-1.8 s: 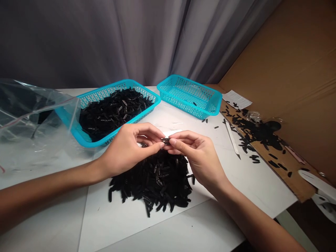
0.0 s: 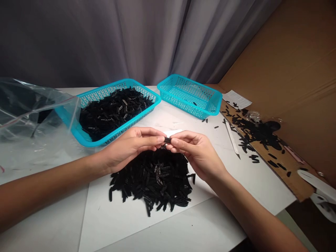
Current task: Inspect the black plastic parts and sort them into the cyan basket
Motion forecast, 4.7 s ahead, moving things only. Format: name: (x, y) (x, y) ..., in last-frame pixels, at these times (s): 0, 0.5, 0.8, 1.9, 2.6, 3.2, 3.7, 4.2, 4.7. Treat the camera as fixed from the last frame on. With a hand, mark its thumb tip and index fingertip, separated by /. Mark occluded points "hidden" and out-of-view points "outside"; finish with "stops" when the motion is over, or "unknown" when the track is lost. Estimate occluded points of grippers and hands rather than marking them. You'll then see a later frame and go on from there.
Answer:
left hand: (167, 139)/(168, 140) (168, 141)/(166, 139) (166, 137)/(159, 136) (170, 142)/(170, 145) (169, 141)/(169, 146) (123, 104)/(121, 101) (150, 154)/(151, 151) (160, 147)/(161, 146) (158, 132)/(155, 136)
right hand: (169, 140)/(171, 140) (176, 146)/(167, 149) (171, 141)/(172, 134) (172, 143)/(175, 149) (171, 143)/(173, 150) (146, 189)/(147, 145) (155, 161)/(152, 157) (165, 147)/(165, 149) (140, 188)/(142, 157)

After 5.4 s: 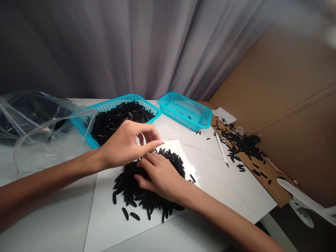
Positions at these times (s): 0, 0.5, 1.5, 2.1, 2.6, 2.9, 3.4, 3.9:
handful of black plastic clips: hidden (163, 156) (173, 159) (173, 157) (175, 154) (177, 151) (182, 150) (183, 149)
left hand: (162, 142)/(158, 146) (163, 139)/(162, 140) (171, 168)/(173, 151) (166, 160)/(172, 158) (166, 142)/(165, 140) (166, 143)/(164, 140) (168, 146)/(167, 140) (166, 144)/(164, 140)
right hand: (135, 176)/(138, 171) (151, 153)/(154, 159) (169, 139)/(167, 142) (167, 143)/(163, 141) (168, 137)/(164, 147) (167, 138)/(163, 146) (167, 140)/(167, 144) (171, 137)/(172, 145)

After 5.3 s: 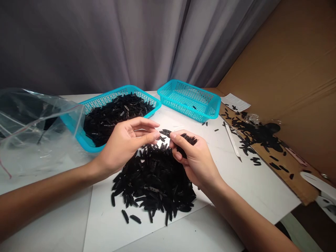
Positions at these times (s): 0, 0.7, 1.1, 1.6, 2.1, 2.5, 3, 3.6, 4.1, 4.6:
handful of black plastic clips: (185, 143) (185, 143) (184, 143) (182, 145) (180, 146) (180, 145) (178, 146) (176, 148) (176, 148) (178, 147)
small black plastic clip: (165, 132) (165, 132) (165, 133) (164, 136) (162, 138) stops
left hand: (163, 133)/(161, 126) (162, 136)/(160, 122) (162, 135)/(161, 122) (163, 134)/(162, 128) (162, 134)/(160, 128) (163, 136)/(159, 130) (162, 138)/(158, 133) (160, 127)/(162, 133) (160, 136)/(159, 141) (158, 124)/(163, 136)
right hand: (170, 132)/(172, 142) (169, 132)/(172, 143) (169, 132)/(172, 143) (165, 135)/(169, 145) (164, 138)/(167, 148) (164, 136)/(164, 142) (160, 138)/(163, 149) (158, 143)/(165, 157) (157, 146)/(163, 155) (159, 144)/(165, 154)

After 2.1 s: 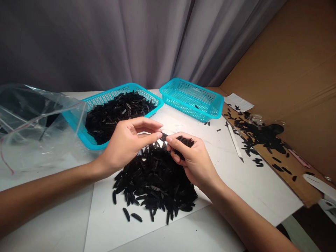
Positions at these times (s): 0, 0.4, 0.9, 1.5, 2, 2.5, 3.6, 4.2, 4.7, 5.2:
left hand: (164, 133)/(163, 127) (166, 135)/(162, 129) (165, 136)/(161, 132) (163, 126)/(165, 132) (162, 134)/(161, 140) (161, 122)/(165, 134) (164, 138)/(165, 135) (167, 141)/(168, 137) (169, 141)/(171, 136) (168, 137)/(169, 140)
right hand: (166, 137)/(169, 147) (167, 135)/(166, 141) (163, 137)/(165, 148) (160, 142)/(168, 156) (160, 145)/(165, 154) (161, 143)/(167, 153) (170, 141)/(165, 138) (166, 136)/(168, 146) (168, 134)/(171, 143) (169, 134)/(170, 143)

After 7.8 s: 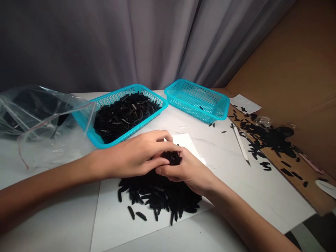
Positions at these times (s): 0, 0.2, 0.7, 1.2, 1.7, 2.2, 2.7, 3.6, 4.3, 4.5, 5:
handful of black plastic clips: (172, 158) (173, 160) (174, 158) (179, 156) (182, 152) (188, 148) stops
left hand: (167, 161)/(188, 156) (165, 159)/(175, 158) (165, 155)/(168, 158) (170, 143)/(167, 141) (170, 146)/(172, 141) (172, 143)/(172, 138) (174, 142)/(172, 138) (172, 138)/(170, 137) (169, 135)/(169, 134) (169, 134)/(170, 133) (173, 138)/(171, 131)
right hand: (153, 170)/(160, 164) (155, 174)/(157, 162) (158, 170)/(163, 163) (173, 132)/(167, 149) (169, 137)/(171, 152) (173, 133)/(175, 149) (173, 135)/(175, 149) (170, 138)/(171, 149) (168, 138)/(170, 150) (169, 139)/(169, 147) (171, 138)/(172, 152)

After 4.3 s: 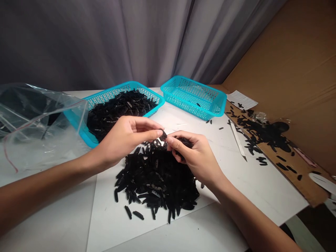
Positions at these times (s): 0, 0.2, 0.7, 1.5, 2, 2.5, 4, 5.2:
handful of black plastic clips: (183, 146) (183, 145) (184, 146) (185, 145) (184, 145) (183, 146) (178, 150) (180, 159)
small black plastic clip: (164, 135) (164, 135) (166, 135) (166, 133) (166, 135) (165, 136) (164, 142) (162, 156)
left hand: (165, 133)/(165, 132) (165, 131)/(165, 131) (168, 136)/(167, 128) (165, 129)/(166, 128) (166, 134)/(168, 130) (165, 134)/(166, 130) (169, 138)/(168, 137) (164, 149)/(165, 152)
right hand: (164, 136)/(166, 148) (165, 136)/(165, 145) (166, 136)/(168, 149) (166, 136)/(170, 149) (165, 137)/(169, 150) (166, 138)/(167, 150) (158, 147)/(164, 156) (156, 166)/(159, 173)

